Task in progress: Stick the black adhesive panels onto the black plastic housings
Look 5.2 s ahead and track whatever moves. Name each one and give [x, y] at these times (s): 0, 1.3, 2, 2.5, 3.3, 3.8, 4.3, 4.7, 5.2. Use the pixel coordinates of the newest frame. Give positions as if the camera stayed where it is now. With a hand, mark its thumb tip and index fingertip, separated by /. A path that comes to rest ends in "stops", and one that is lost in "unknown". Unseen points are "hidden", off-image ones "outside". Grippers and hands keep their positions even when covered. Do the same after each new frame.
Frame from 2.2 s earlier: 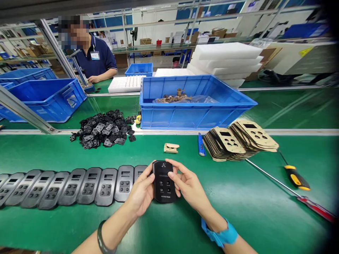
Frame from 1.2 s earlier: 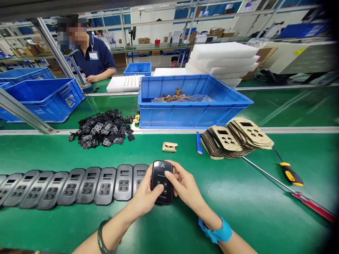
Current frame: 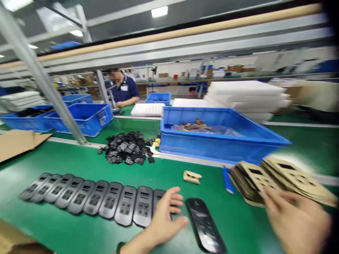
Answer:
black plastic housing: [158, 200] [158, 200] [164, 213] [188, 204] [187, 209] [187, 209] [188, 211] [186, 212] [197, 212]
black adhesive panel: hidden [194, 217] [241, 191] [220, 208] [188, 207] [187, 207] [189, 210] [187, 211] [198, 210]
tan backing paper: hidden [184, 214] [165, 163] stops
left hand: [189, 225]/[180, 191] [184, 212]/[181, 211] [162, 246]/[165, 186] [191, 233]/[170, 176] [179, 203]/[177, 189] [181, 204]/[178, 189] [186, 211]/[181, 190] [196, 227]/[178, 190] [196, 230]/[178, 188]

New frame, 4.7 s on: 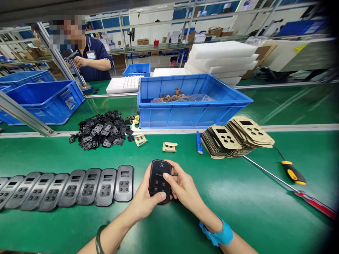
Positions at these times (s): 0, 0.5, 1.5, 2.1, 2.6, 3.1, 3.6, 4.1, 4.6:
black plastic housing: [160, 181] [170, 180] [183, 193] stops
black plastic housing: [124, 183] [124, 183] [124, 183] [124, 183] [124, 183] [122, 184] [142, 175] [158, 179] [161, 181]
black adhesive panel: [160, 181] [169, 179] [180, 188] [180, 188] [180, 188] [180, 188] [180, 188] [180, 188] hidden
black adhesive panel: [225, 137] [225, 137] [203, 147] [163, 177] [178, 184] [204, 155] [192, 171] [192, 173] [161, 180]
tan backing paper: hidden hidden hidden hidden [164, 184] [158, 148] stops
left hand: [168, 192]/[155, 162] [168, 195]/[154, 161] [157, 179]/[156, 166] [149, 174]/[148, 181] [157, 183]/[155, 189] [142, 171]/[137, 157] [145, 185]/[137, 156] [159, 179]/[155, 160] [154, 173]/[155, 161]
right hand: [165, 172]/[163, 162] [172, 170]/[169, 159] [220, 150]/[215, 143] [161, 193]/[162, 159] [183, 200]/[171, 167] [222, 160]/[206, 145] [217, 164]/[193, 143] [194, 158]/[183, 147] [169, 169]/[167, 157]

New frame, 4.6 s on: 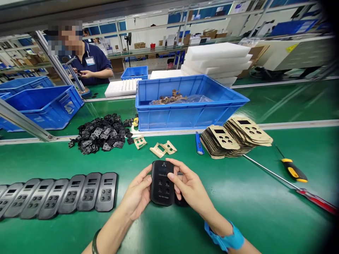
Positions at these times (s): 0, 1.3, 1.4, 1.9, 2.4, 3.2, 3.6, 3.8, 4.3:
black plastic housing: [162, 183] [163, 186] [163, 186] [163, 182] [164, 185] [181, 186] stops
black adhesive panel: [162, 183] [163, 185] [163, 185] [163, 182] [164, 184] [181, 186] stops
black adhesive panel: [224, 137] [224, 137] [224, 137] [224, 137] [224, 137] [224, 137] [221, 137] [220, 138] [167, 180]
left hand: [154, 176]/[155, 164] [164, 188]/[157, 165] [165, 189]/[156, 165] [174, 200]/[164, 170] [167, 186]/[164, 175] [159, 180]/[156, 168] [158, 180]/[155, 169] [157, 179]/[155, 170] [155, 180]/[150, 184]
right hand: [169, 172]/[167, 160] [168, 175]/[165, 162] [167, 177]/[165, 163] [169, 173]/[167, 161] [168, 174]/[167, 162] [194, 160]/[189, 153] [222, 148]/[220, 142] [227, 147]/[223, 141] [168, 182]/[165, 163]

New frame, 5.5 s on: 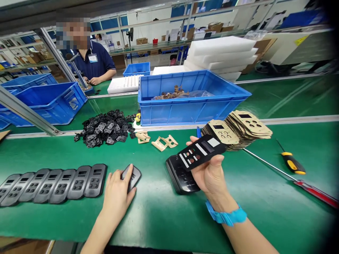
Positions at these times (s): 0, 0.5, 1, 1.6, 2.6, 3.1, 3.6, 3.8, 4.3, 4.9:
black plastic housing: [131, 176] [162, 167] [157, 164] [153, 164] [164, 171] [164, 171] [165, 173] [165, 173] [164, 173] [183, 174]
black adhesive panel: [201, 151] [199, 160] [195, 159] [190, 159] [164, 171] [164, 171] [165, 173] [164, 172] [163, 172] [183, 173]
left hand: [130, 185]/[130, 165] [162, 166]/[159, 149] [155, 167]/[155, 151] [154, 165]/[153, 152] [157, 163]/[161, 156] [158, 165]/[161, 156] [167, 174]/[164, 154] [180, 198]/[160, 154] [167, 174]/[159, 155] [159, 166]/[155, 155]
right hand: [221, 155]/[195, 139] [218, 148]/[192, 137] [188, 154]/[192, 138] [188, 151]/[188, 140] [170, 163]/[167, 151] [169, 165]/[167, 151] [171, 163]/[168, 151] [170, 164]/[167, 153] [169, 165]/[167, 153] [205, 145]/[204, 138]

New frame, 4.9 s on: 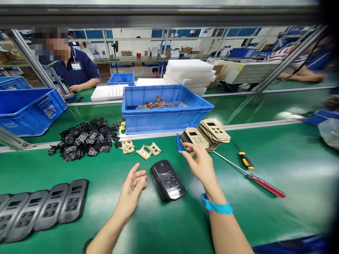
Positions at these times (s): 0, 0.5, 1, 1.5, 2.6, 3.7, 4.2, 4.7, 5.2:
black plastic housing: [74, 200] [74, 200] [74, 200] [74, 200] [90, 213] [114, 238] stops
black adhesive panel: [197, 138] [182, 148] [132, 228] [137, 234] [169, 207] [114, 238] stops
tan backing paper: [197, 138] [182, 157] [163, 185] [135, 223] [135, 153] stops
left hand: [144, 176]/[139, 164] [140, 173]/[139, 164] [124, 224]/[120, 222] [129, 225]/[132, 222] [91, 224]/[85, 196] [101, 226]/[109, 210] [103, 225]/[110, 209] [103, 230]/[111, 209] [100, 227]/[111, 207]
right hand: [184, 152]/[182, 145] [197, 147]/[191, 144] [132, 250]/[125, 205] outside/[133, 198] [185, 212]/[161, 175] [120, 221]/[118, 201] [121, 219]/[117, 200] [120, 222]/[118, 199] [120, 223]/[121, 197]

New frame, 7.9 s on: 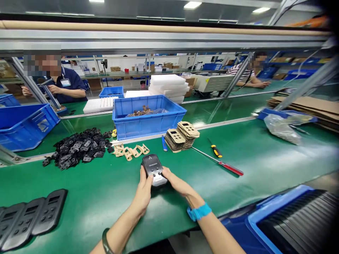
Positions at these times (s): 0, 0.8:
black plastic housing: [154, 170] outside
black adhesive panel: [154, 169] outside
left hand: [151, 175]/[143, 164] [167, 226]/[173, 205]
right hand: [162, 171]/[154, 166] outside

